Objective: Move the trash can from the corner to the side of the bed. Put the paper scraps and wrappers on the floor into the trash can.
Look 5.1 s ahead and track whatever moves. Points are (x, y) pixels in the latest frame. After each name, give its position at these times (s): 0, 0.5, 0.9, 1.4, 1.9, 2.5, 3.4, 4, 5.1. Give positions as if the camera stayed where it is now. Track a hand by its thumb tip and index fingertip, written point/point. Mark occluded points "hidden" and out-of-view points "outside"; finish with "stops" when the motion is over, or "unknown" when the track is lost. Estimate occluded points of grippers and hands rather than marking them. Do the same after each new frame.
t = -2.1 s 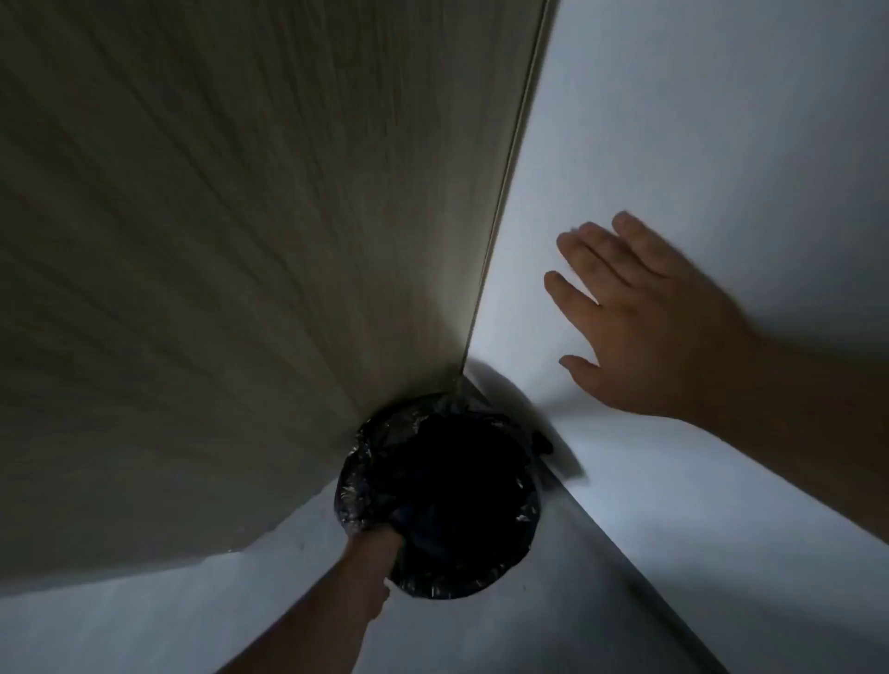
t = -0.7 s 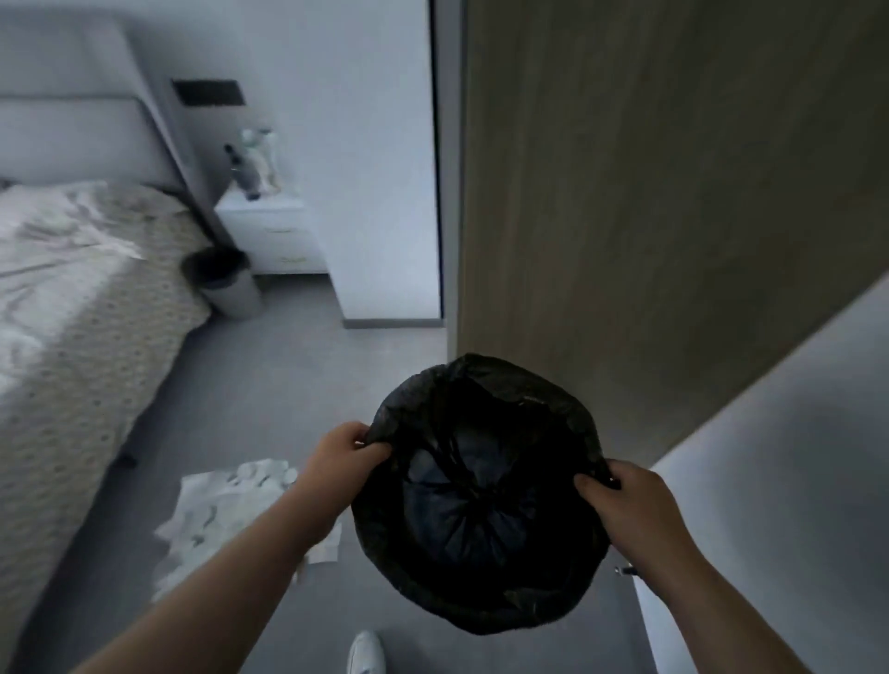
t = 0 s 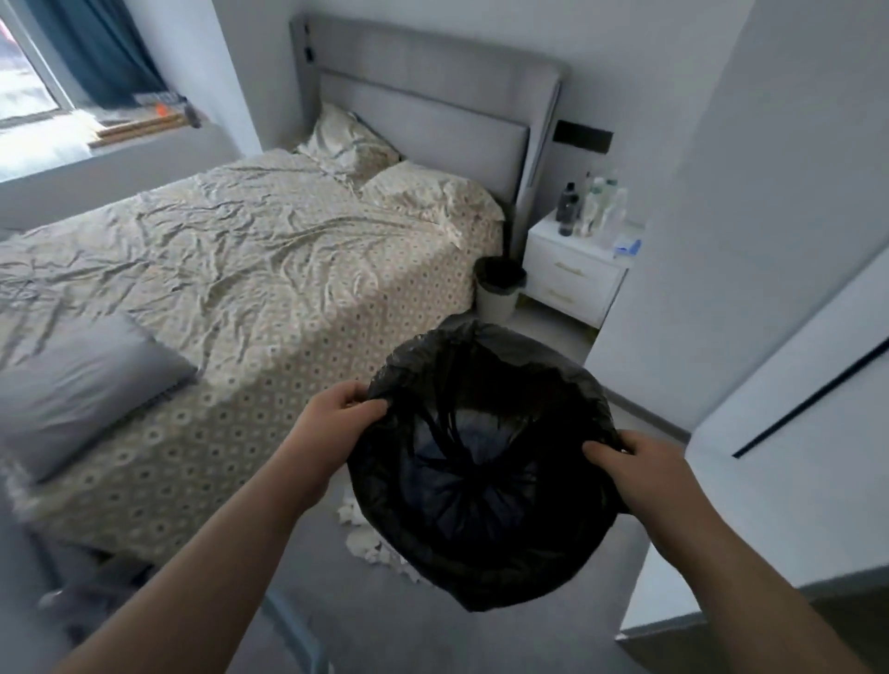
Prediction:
trash can with black liner: (483, 461) (427, 353) (397, 288) (355, 266) (389, 343) (380, 399) (357, 426) (360, 424) (362, 421)
left hand: (389, 405)/(391, 407) (353, 309)/(351, 317) (327, 237)/(327, 244) (311, 219)/(313, 222) (356, 312)/(356, 315) (350, 382)/(349, 386) (330, 422)/(334, 420) (333, 415)/(333, 419) (421, 483)/(429, 459)
right hand: (584, 445)/(582, 460) (495, 325)/(498, 338) (458, 260)/(459, 272) (400, 254)/(399, 260) (421, 338)/(426, 347) (407, 401)/(407, 402) (390, 403)/(383, 406) (392, 407)/(390, 409) (456, 497)/(462, 495)

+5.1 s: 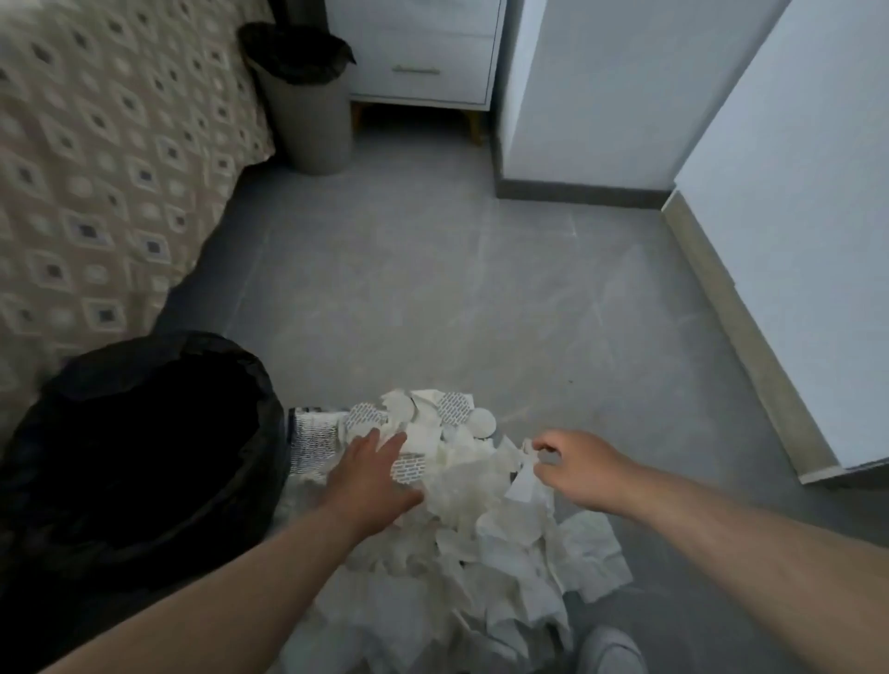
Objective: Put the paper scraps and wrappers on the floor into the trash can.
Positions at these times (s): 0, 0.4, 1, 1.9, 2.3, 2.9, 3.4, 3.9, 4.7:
small torn white tissue: hidden (419, 472) (367, 455) (188, 453) (121, 481) (121, 481) hidden hidden hidden
white paper scrap with print: (528, 482) (525, 486) (525, 506) (412, 463) (228, 391) (209, 449) (209, 449) (209, 449) hidden
crumpled white tissue scraps: hidden hidden hidden hidden hidden hidden (403, 465) (402, 471) (215, 430)
large white tissue: hidden hidden hidden hidden hidden hidden (499, 527) (500, 519) (419, 453)
left hand: (424, 486)/(402, 425) (407, 487)/(411, 471) (360, 451)/(351, 448) (167, 452)/(151, 412) (109, 545)/(55, 453) (96, 536)/(31, 430) (419, 490)/(403, 427) (391, 475)/(381, 475) (194, 400)/(200, 402)
right hand: (535, 463)/(531, 448) (506, 509)/(519, 455) (552, 460)/(533, 455) (413, 426)/(400, 414) (208, 351)/(186, 337) (220, 396)/(208, 377) (537, 457)/(527, 457) (490, 540)/(508, 485) (422, 433)/(411, 429)

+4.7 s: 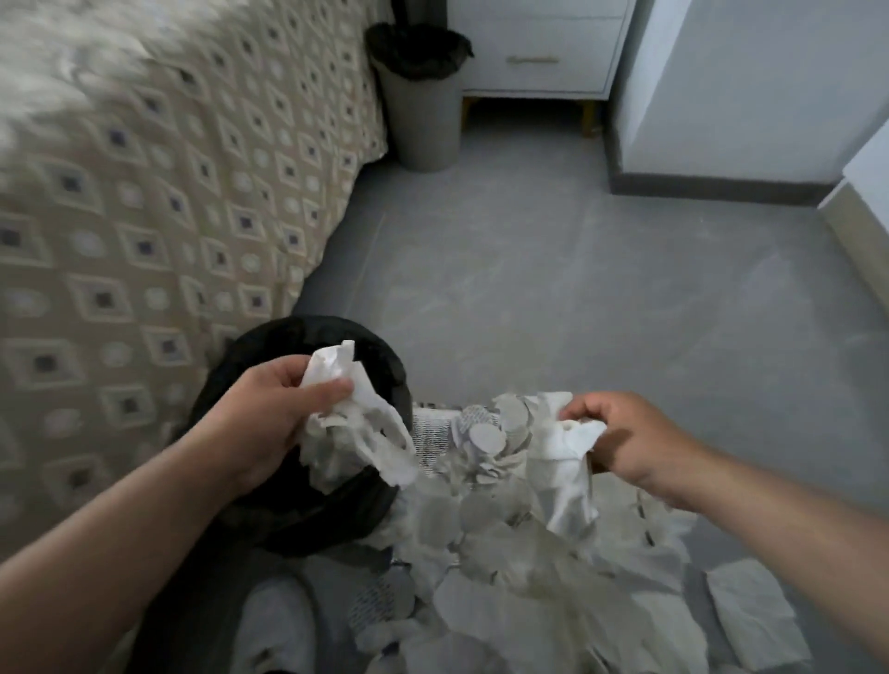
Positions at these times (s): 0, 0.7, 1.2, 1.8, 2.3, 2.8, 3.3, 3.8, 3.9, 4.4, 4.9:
crumpled white tissue scraps: (354, 417) (332, 454) (332, 454) hidden hidden hidden hidden hidden hidden hidden hidden
large white tissue: (567, 466) (466, 390) (306, 378) (308, 451) (308, 451) (308, 451) (308, 451) (308, 451) (308, 451) (308, 451) hidden
small crumpled white tissue: hidden hidden hidden hidden hidden hidden (515, 512) (506, 501) (509, 492) (410, 447) (309, 427)
flat white tissue sheet: hidden hidden hidden hidden (584, 497) (584, 497) (564, 496) (602, 485) (604, 480) (578, 468) (555, 454)
left hand: (354, 387)/(355, 390) (257, 453)/(232, 423) (260, 502)/(210, 417) (251, 476)/(223, 403) (560, 527)/(539, 450) (504, 494)/(518, 495) (503, 521)/(513, 520) (488, 497)/(494, 498) (495, 499)/(495, 496) (429, 477)/(413, 454) (289, 413)/(293, 415)
right hand: (566, 444)/(556, 438) (455, 349)/(447, 344) (301, 363)/(281, 361) (383, 401)/(353, 374) (660, 470)/(645, 460) (648, 500)/(640, 478) (591, 497)/(597, 476) (639, 470)/(634, 450) (639, 472)/(634, 452) (616, 460)/(620, 464) (579, 447)/(570, 444)

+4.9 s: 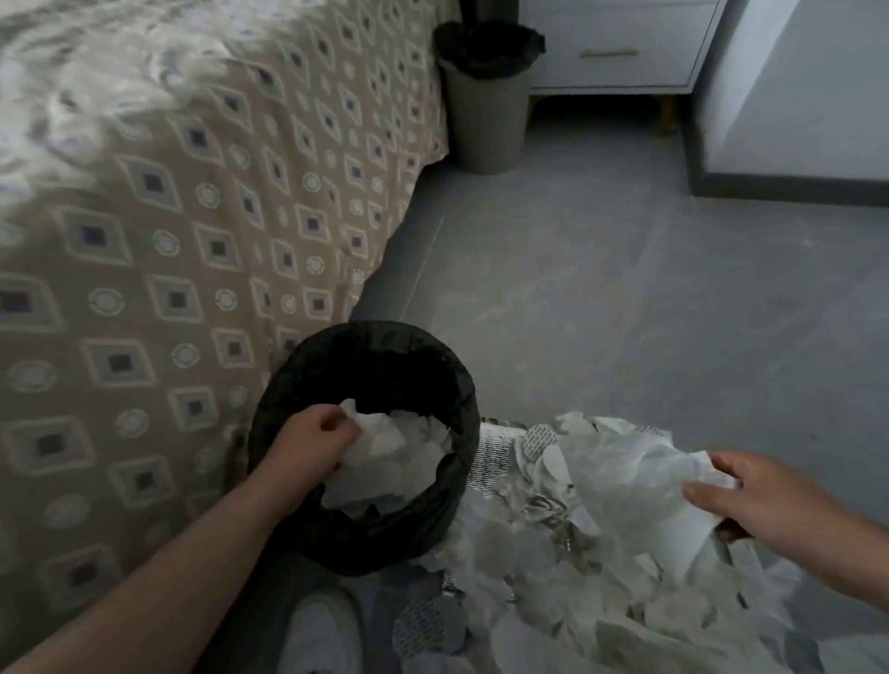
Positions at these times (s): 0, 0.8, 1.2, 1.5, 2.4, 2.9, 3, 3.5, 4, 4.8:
flat white tissue sheet: (646, 493) (374, 416) (381, 433) (381, 433) (381, 433) (381, 433) (381, 433) hidden hidden hidden
torn white paper strip: hidden hidden hidden hidden (631, 541) (612, 522) (611, 510) (429, 403) (381, 432) hidden
folded white tissue: hidden hidden hidden hidden (703, 630) (655, 584) (664, 557) (630, 446) (585, 419) (385, 449)
left hand: (353, 425)/(357, 428) (312, 492)/(294, 427) (319, 474)/(310, 426) (567, 562)/(554, 509) (616, 531)/(617, 526) (583, 501)/(589, 495) (579, 490)/(587, 486) (397, 419)/(404, 408) (360, 432)/(350, 393) (322, 475)/(289, 419)
right hand: (682, 491)/(671, 486) (383, 412)/(384, 401) (444, 419)/(438, 403) (736, 502)/(722, 494) (748, 635)/(736, 594) (705, 593)/(713, 616) (718, 575)/(726, 591) (663, 470)/(660, 468) (602, 439)/(594, 436) (456, 413)/(444, 403)

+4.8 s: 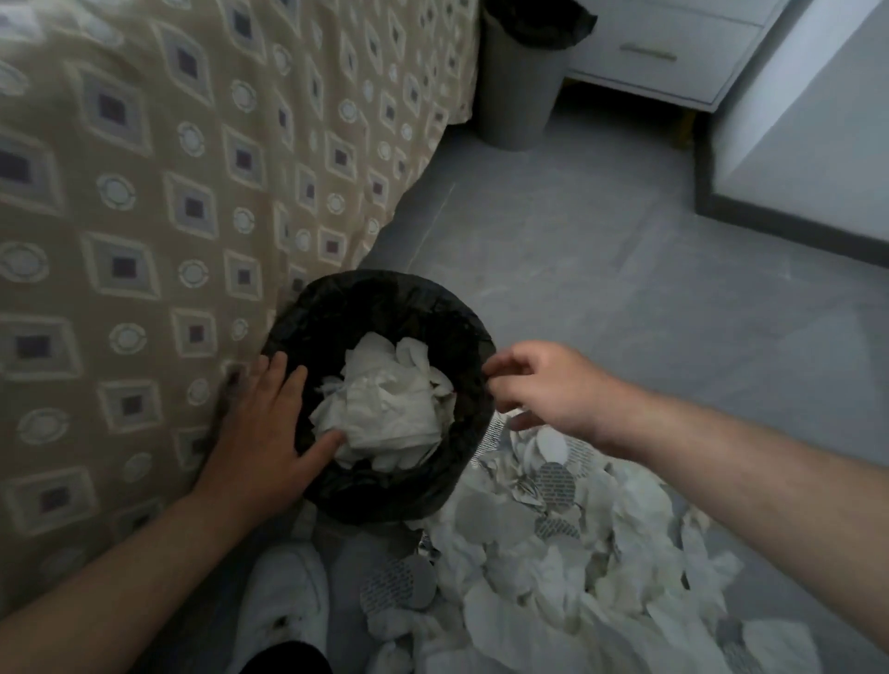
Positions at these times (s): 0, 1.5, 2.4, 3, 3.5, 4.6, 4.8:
round printed paper scrap: hidden (563, 516) (393, 399) (355, 423) stops
small white paper scraps: hidden (644, 523) (608, 441) (360, 324) (449, 408) stops
ragged white tissue bunch: hidden hidden hidden hidden hidden outside (692, 673)
left hand: (338, 426)/(298, 363) (572, 524)/(557, 517) (368, 394)/(338, 365) (336, 442)/(278, 370) (518, 496)/(499, 356) (559, 638)/(549, 570) (570, 624)/(560, 551)
right hand: (489, 384)/(477, 372) (670, 535)/(664, 537) (643, 455)/(652, 457) (389, 350)/(391, 337) (628, 470)/(619, 458) (672, 641)/(669, 639) (689, 626)/(714, 650)

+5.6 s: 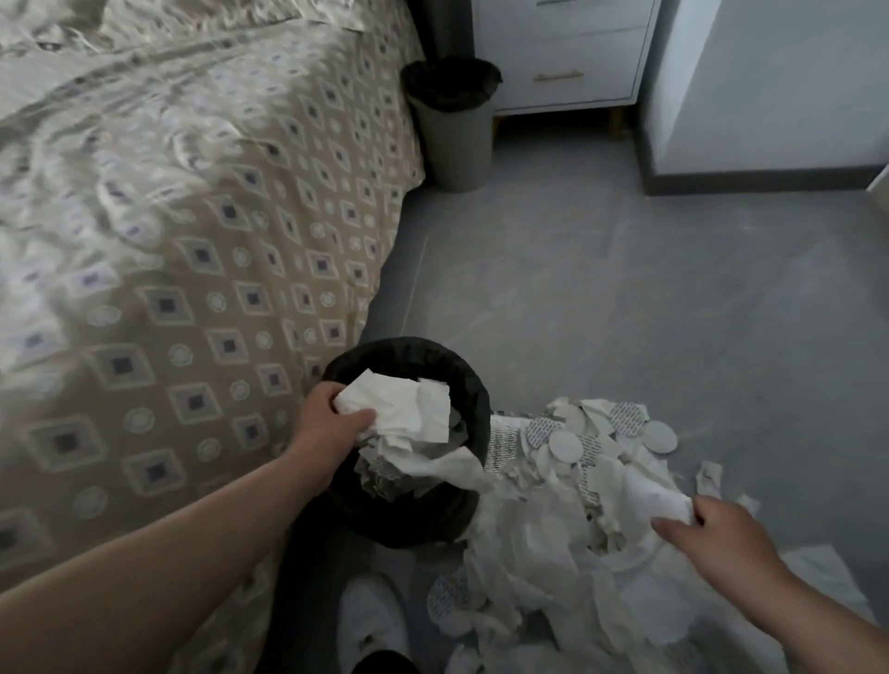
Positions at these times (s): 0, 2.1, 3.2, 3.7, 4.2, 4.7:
long crumpled white tissue: (399, 414) (400, 437) (400, 437) hidden hidden hidden
ragged white tissue bunch: (646, 535) hidden (352, 322) (374, 443) stops

